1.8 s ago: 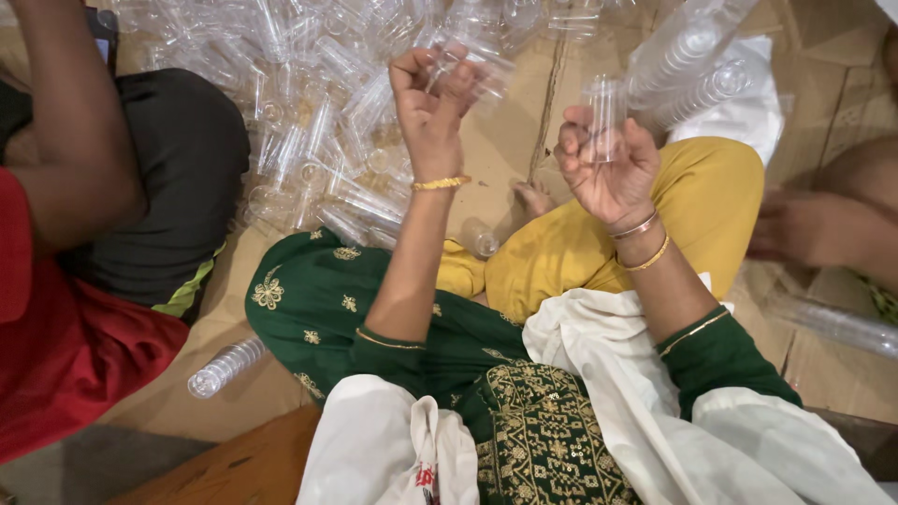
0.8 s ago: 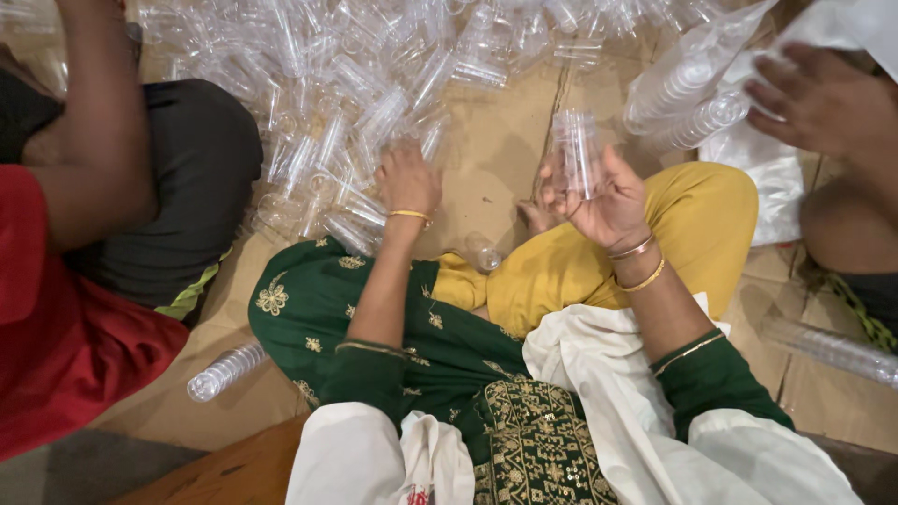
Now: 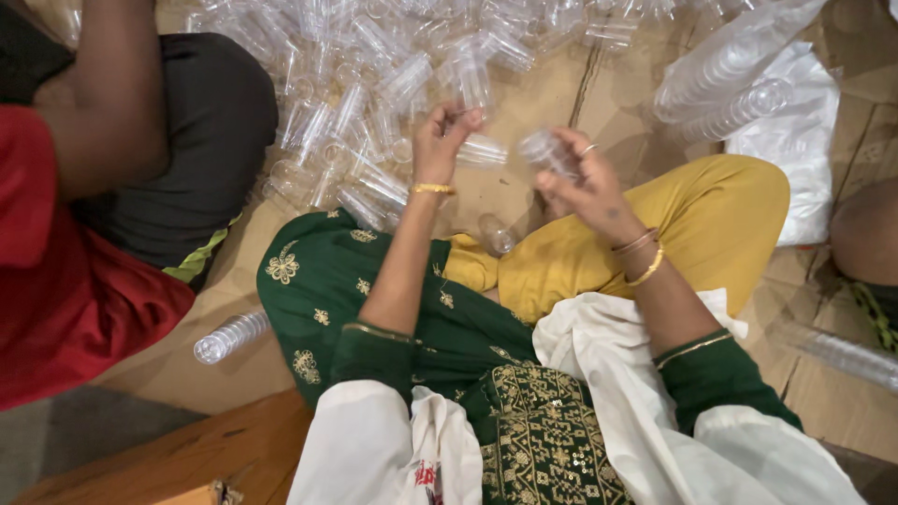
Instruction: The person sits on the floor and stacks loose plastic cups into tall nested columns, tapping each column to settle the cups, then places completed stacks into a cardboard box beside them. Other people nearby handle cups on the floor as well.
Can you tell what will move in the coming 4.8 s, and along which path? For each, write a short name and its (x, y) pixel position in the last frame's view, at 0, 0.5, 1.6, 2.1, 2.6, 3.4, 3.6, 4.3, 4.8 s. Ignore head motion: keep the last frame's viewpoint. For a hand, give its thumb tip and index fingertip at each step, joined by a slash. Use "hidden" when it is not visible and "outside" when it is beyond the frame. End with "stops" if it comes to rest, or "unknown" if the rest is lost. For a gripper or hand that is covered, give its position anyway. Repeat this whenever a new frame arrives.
tall stack of clear plastic cups: (550, 157) (536, 153) (546, 170) (527, 176) (594, 153) (557, 158) (548, 158) (571, 133) (573, 140)
short stack of clear plastic cups: hidden hidden hidden hidden hidden hidden hidden (421, 60) (509, 120)
left hand: (476, 114)/(473, 107) (527, 168)/(516, 150) (467, 141)/(426, 87) (438, 119)/(401, 99) (437, 131)/(403, 113) (496, 161)/(491, 136) (486, 154)/(484, 130) (434, 73)/(390, 27) (480, 97)/(459, 61)
right hand: (547, 179)/(552, 135) (526, 196)/(562, 115) (576, 160)/(529, 150) (553, 173)/(521, 144) (647, 137)/(567, 144) (590, 150)/(523, 142) (575, 159)/(519, 139) (597, 123)/(538, 117) (604, 127)/(544, 137)

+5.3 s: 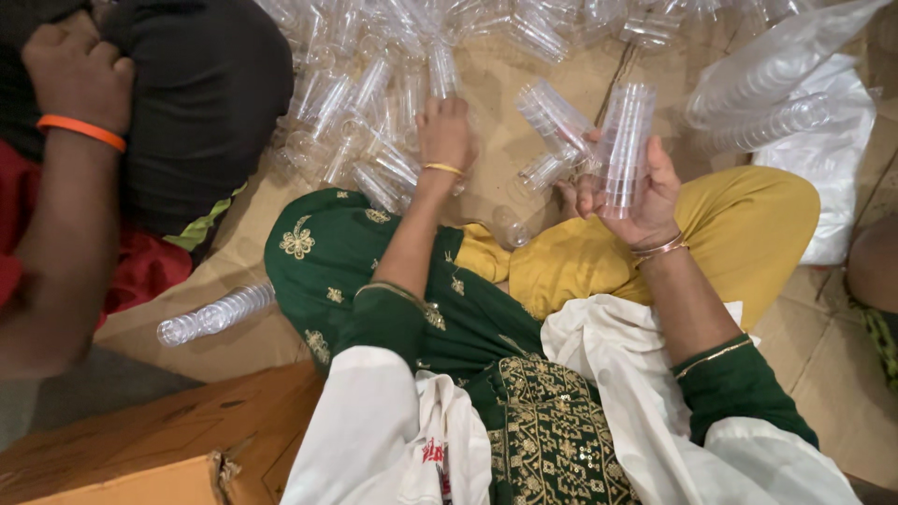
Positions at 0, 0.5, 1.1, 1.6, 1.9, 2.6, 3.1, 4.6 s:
tall stack of clear plastic cups: (626, 149) (617, 162) (627, 167) (624, 166) (541, 174) (521, 139) (548, 139) (523, 160)
short stack of clear plastic cups: (556, 121) (538, 144) (542, 147) (518, 134) (465, 118) hidden hidden hidden
left hand: (470, 123)/(464, 95) (521, 153)/(518, 85) (513, 162)/(498, 68) (531, 165)/(538, 105) (482, 153)/(481, 91) (477, 132)/(486, 80) (495, 169)/(490, 104) (475, 181)/(466, 90)
right hand: (661, 137)/(593, 141) (653, 152)/(585, 154) (668, 159)/(599, 151) (660, 152)/(591, 150) (550, 197)/(544, 165) (564, 180)/(595, 149) (622, 167)/(675, 136) (579, 209)/(635, 161)

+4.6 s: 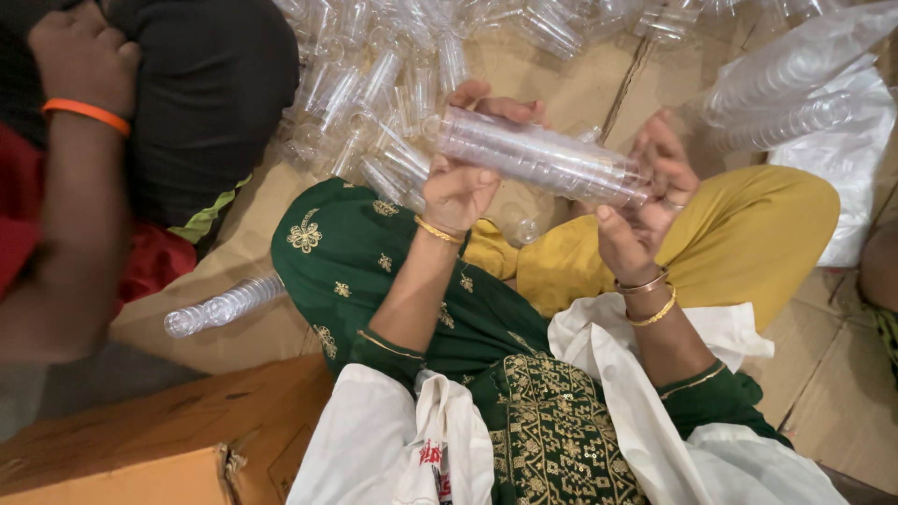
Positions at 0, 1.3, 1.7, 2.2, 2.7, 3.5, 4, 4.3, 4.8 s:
tall stack of clear plastic cups: (540, 157) (608, 148) (577, 166) (517, 145) (565, 168) (868, 385) (859, 370) stops
left hand: (491, 178)/(484, 85) (447, 114)/(465, 75) (464, 122)/(481, 78) (490, 134)/(498, 93) (566, 197)/(549, 119) (515, 173)/(499, 136) (515, 174)/(504, 143) (547, 179)/(536, 146) (566, 179)/(544, 150)
right hand: (596, 208)/(657, 160) (642, 144)/(581, 148) (611, 162)/(561, 157) (571, 187)/(559, 157) (549, 201)/(562, 162) (795, 341)/(849, 352) (769, 345)/(818, 366) (765, 357)/(813, 361) (601, 128)/(631, 115)

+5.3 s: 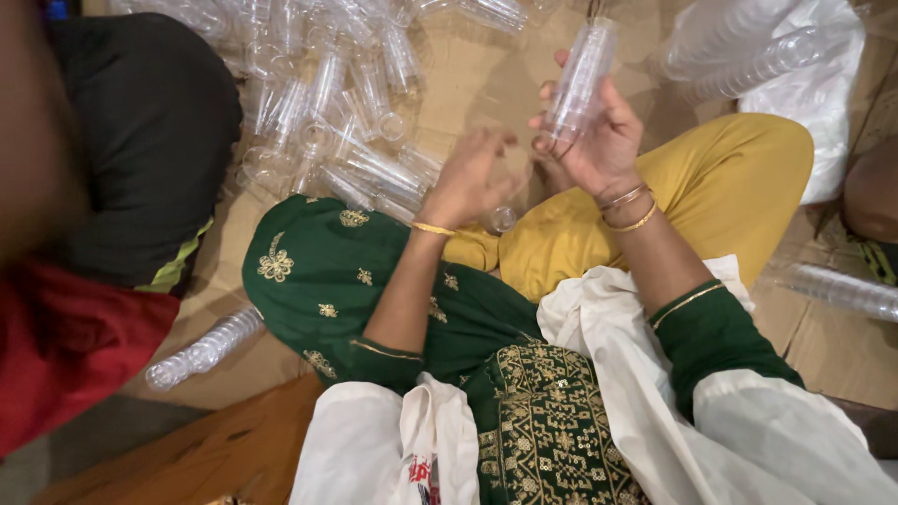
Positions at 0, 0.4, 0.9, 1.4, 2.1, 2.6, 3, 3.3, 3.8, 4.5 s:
stack of clear plastic cups: (579, 81) (579, 104) (492, 147) (495, 125) (500, 130) (540, 109) (535, 117) (533, 117) (571, 97) (570, 112)
clear plastic cup: (502, 217) (495, 212) (450, 139) hidden hidden hidden hidden hidden hidden hidden
left hand: (517, 181)/(510, 143) (495, 209)/(496, 189) (458, 141)/(452, 101) (449, 157)/(441, 124) (469, 165)/(452, 116) (393, 100)/(357, 82) (436, 121)/(414, 88) (499, 123)/(493, 90) (425, 68)/(402, 28) (496, 146)/(489, 91)
right hand: (612, 82)/(561, 57) (616, 108)/(554, 65) (514, 177)/(507, 132) (544, 149)/(562, 83) (526, 159)/(543, 107) (525, 143)/(544, 100) (530, 138)/(533, 102) (537, 129)/(524, 112) (585, 97)/(553, 89) (601, 112)/(542, 116)

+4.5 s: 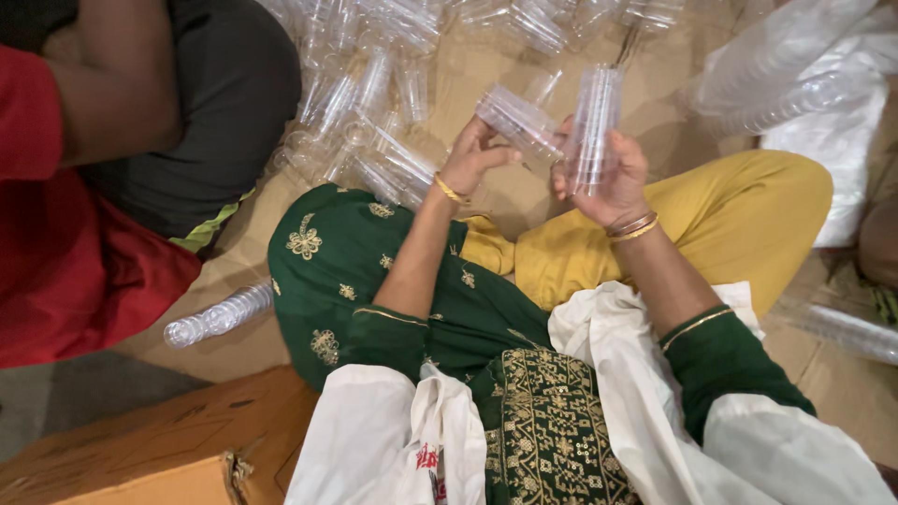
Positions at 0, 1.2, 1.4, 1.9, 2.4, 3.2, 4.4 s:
stack of clear plastic cups: (592, 130) (584, 145) (602, 138) (617, 134) (609, 136) (587, 144) (595, 132)
short stack of clear plastic cups: (522, 123) (513, 136) (513, 133) (525, 136) (506, 122) (522, 119) (534, 108)
clear plastic cup: hidden hidden hidden hidden hidden (448, 87) (208, 11)
left hand: (519, 156)/(518, 106) (489, 127)/(467, 102) (467, 134)/(443, 69) (528, 170)/(539, 114) (520, 165)/(521, 99) (475, 118)/(461, 73) outside
right hand: (621, 132)/(566, 132) (606, 156)/(553, 140) (632, 155)/(571, 140) (645, 154)/(583, 141) (636, 155)/(574, 136) (611, 157)/(550, 129) (619, 139)/(560, 113)

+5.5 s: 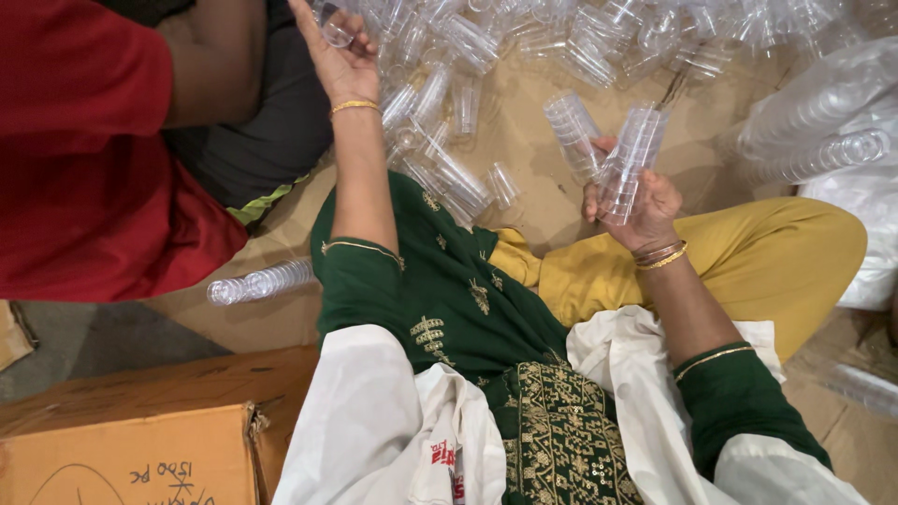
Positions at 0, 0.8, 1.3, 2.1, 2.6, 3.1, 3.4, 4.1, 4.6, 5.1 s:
stack of clear plastic cups: (630, 166) (637, 163) (648, 164) (640, 162) (645, 156) (651, 164) stops
clear plastic cup: (331, 21) (338, 75) (95, 85) outside (67, 287) (386, 198) (420, 164) hidden hidden hidden
left hand: outside/(332, 0) (302, 67)/(342, 68) (20, 76)/(61, 64) outside (108, 269)/(23, 280) (392, 212)/(386, 176) (431, 191)/(429, 160) (295, 267)/(295, 252) (317, 311)/(319, 298) (414, 182)/(406, 173)
right hand: (653, 174)/(599, 145) (658, 174)/(604, 139) (672, 176)/(613, 137) (665, 172)/(608, 141) (668, 171)/(611, 141) (674, 176)/(617, 142) stops

